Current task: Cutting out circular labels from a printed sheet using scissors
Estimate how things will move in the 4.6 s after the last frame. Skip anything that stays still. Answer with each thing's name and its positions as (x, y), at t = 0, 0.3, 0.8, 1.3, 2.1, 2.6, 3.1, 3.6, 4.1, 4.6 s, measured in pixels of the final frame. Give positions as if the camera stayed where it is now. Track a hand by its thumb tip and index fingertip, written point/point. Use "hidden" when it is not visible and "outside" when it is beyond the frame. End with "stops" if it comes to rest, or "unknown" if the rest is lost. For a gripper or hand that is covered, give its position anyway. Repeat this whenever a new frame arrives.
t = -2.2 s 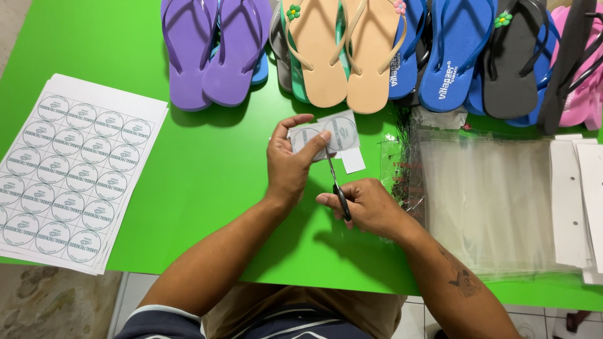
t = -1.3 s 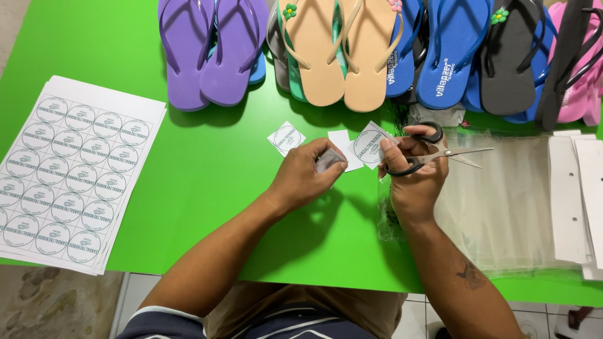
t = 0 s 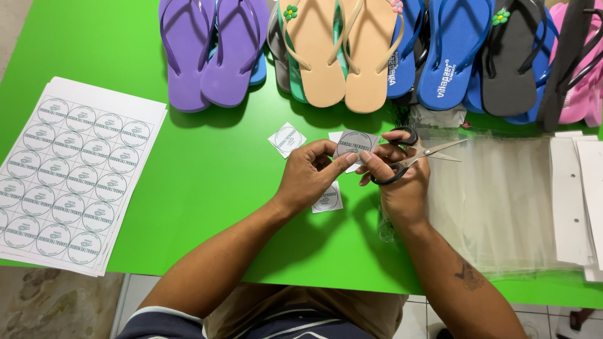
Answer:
black-handled scissors: (416, 155) (390, 154) (347, 180) stops
square paper label with round logo: (355, 148) (343, 135) (328, 126) (332, 131) (333, 132) (332, 131) (330, 130) (330, 129) (322, 134) (327, 141)
left hand: (352, 158)/(348, 160) (343, 144)/(338, 148) (331, 134)/(327, 142) (334, 138)/(330, 147) (335, 139)/(331, 148) (334, 138)/(330, 147) (333, 137)/(330, 145) (333, 137)/(329, 145) (327, 129)/(324, 131) (332, 135)/(330, 137)
right hand: (365, 152)/(386, 136) (361, 156)/(359, 162) (336, 181)/(334, 202) (336, 177)/(337, 205) (337, 176)/(337, 205) (335, 175)/(337, 206) (334, 176)/(339, 207) (332, 178)/(339, 207) stops

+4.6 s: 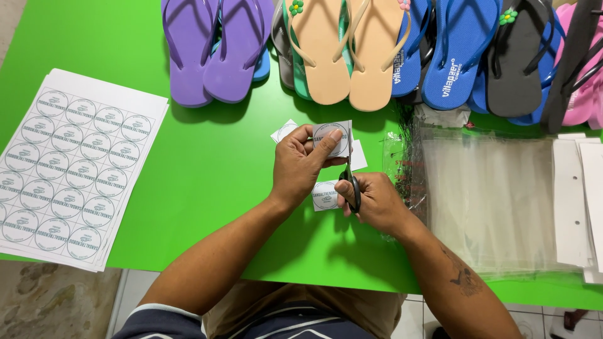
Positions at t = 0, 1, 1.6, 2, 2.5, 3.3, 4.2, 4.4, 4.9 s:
black-handled scissors: (350, 176) (350, 174) (348, 174) (352, 175) (351, 174) (352, 170) (424, 162) (428, 162) (418, 163)
square paper label with round logo: (332, 139) (329, 139) (327, 140) (332, 147) (331, 147) (332, 147) (356, 140) (347, 127) (302, 99)
left hand: (337, 133)/(334, 135) (336, 132)/(333, 134) (338, 130)/(334, 133) (343, 135)/(340, 138) (345, 134)/(341, 137) (342, 135)/(340, 138) (350, 139)/(346, 131) (335, 130)/(331, 132) (293, 103)/(283, 86)
right hand: (335, 179)/(341, 206) (334, 180)/(343, 207) (332, 181)/(341, 207) (335, 179)/(342, 204) (335, 180)/(342, 205) (335, 173)/(343, 204) (371, 149)/(394, 144) (375, 147)/(395, 144) (367, 152)/(388, 146)

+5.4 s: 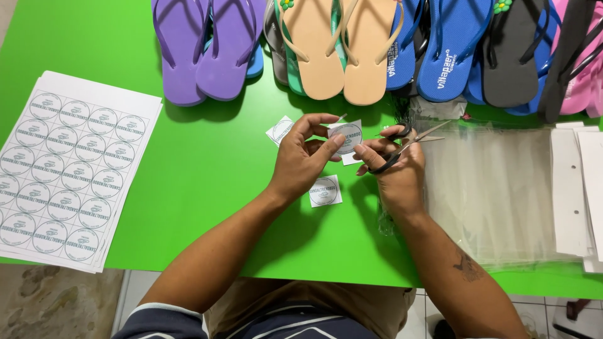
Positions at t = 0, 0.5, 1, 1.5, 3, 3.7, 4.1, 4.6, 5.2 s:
black-handled scissors: (402, 148) (403, 150) (396, 152) (394, 151) (399, 149) (413, 147) (398, 145) (344, 174) (346, 173)
square paper label with round logo: (346, 137) (322, 116) (290, 130) (288, 131) (281, 126) stops
square paper label with round logo: (325, 190) (325, 190) (325, 190) (325, 190) (347, 161) (350, 149) (337, 129) (324, 122) (328, 125)
left hand: (339, 135)/(334, 115) (313, 118)/(310, 104) (282, 127)/(277, 108) (279, 128)/(271, 112) (346, 151)/(335, 130) (347, 156)/(341, 154) (340, 134)/(335, 139) (330, 125)/(325, 132) (333, 128)/(326, 135)
right hand: (358, 145)/(383, 133) (357, 145)/(382, 134) (351, 149)/(376, 136) (350, 150)/(374, 137) (359, 146)/(384, 136) (370, 138)/(395, 133) (373, 139)/(368, 144) (336, 172)/(333, 197) (336, 169)/(336, 200)

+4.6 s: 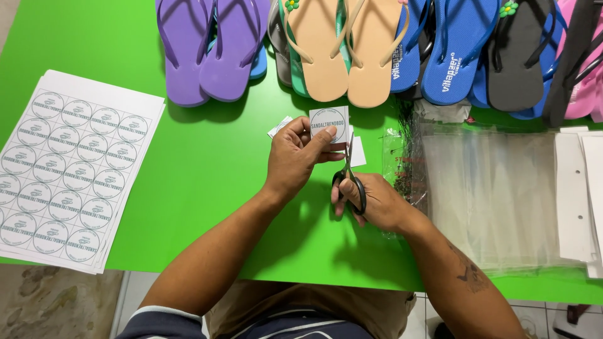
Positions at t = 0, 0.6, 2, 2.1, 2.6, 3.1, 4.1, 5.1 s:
square paper label with round logo: (329, 125) (332, 128) (332, 127) (332, 127) (331, 127) (331, 127) (332, 137) (331, 136)

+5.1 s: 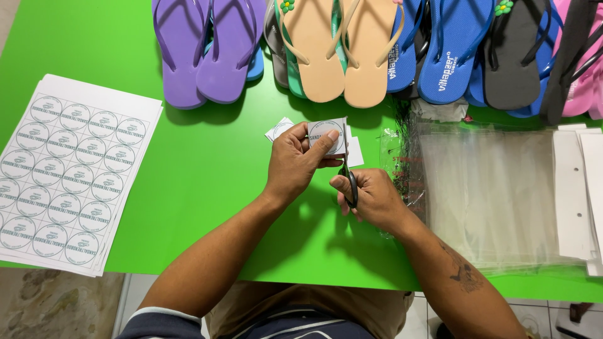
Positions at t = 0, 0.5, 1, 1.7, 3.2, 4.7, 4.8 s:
black-handled scissors: (348, 171) (345, 173) (349, 174) (348, 172) (384, 158) stops
square paper label with round logo: (327, 137) (324, 139) (329, 145) (328, 145) (341, 149) (291, 130) (292, 132)
left hand: (335, 132)/(331, 135) (332, 129)/(329, 132) (333, 137)/(331, 137) (337, 136)/(333, 138) (341, 140)/(338, 136) (294, 143)/(286, 114) (296, 144)/(290, 121)
right hand: (331, 177)/(341, 205) (329, 178)/(339, 205) (333, 175)/(339, 201) (332, 174)/(338, 202) (350, 157)/(371, 143) stops

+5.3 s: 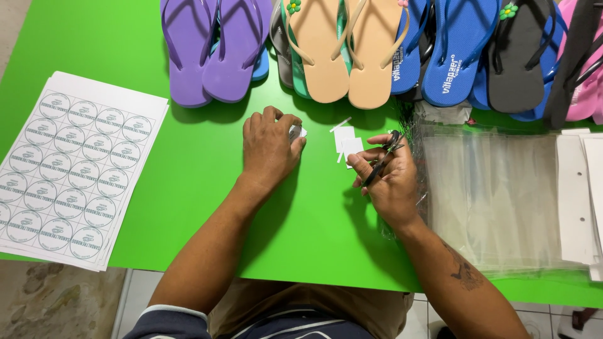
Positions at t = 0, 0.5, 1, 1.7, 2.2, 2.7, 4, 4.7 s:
black-handled scissors: (384, 158) (365, 164) (362, 164) (362, 165) (361, 164) (361, 165) (361, 165) (391, 155)
printed sheet of round labels: (76, 170) (76, 170) (76, 170) (76, 168) (75, 168) (74, 167) (68, 162) (291, 89)
left hand: (300, 141)/(296, 124) (300, 109)/(293, 99) (168, 123)/(109, 103) (172, 121)/(148, 126) (156, 121)/(150, 131) (162, 118)/(151, 130) (128, 103)/(120, 101) (338, 166)/(339, 166)
right hand: (353, 157)/(372, 142) (336, 168)/(351, 151) (337, 171)/(350, 155) (333, 169)/(349, 152) (333, 169)/(350, 153) (334, 169)/(349, 153) (335, 170)/(350, 155) (362, 149)/(382, 143)

